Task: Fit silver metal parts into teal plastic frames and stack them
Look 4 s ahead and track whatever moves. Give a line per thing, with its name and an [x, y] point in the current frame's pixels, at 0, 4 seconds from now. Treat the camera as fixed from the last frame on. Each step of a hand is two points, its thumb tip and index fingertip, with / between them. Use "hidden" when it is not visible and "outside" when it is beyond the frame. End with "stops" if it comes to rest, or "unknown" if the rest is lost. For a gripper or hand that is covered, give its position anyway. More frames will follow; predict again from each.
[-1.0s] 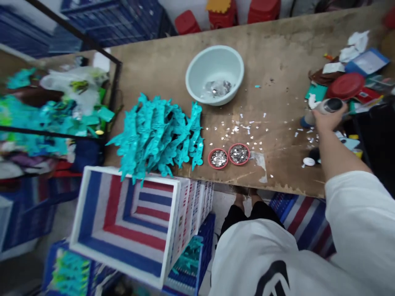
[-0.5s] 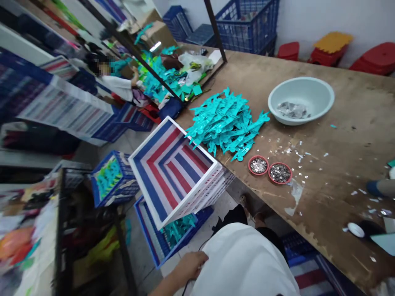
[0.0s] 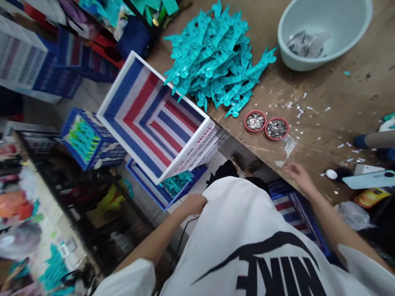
right hand: [283, 169]/[287, 166] outside

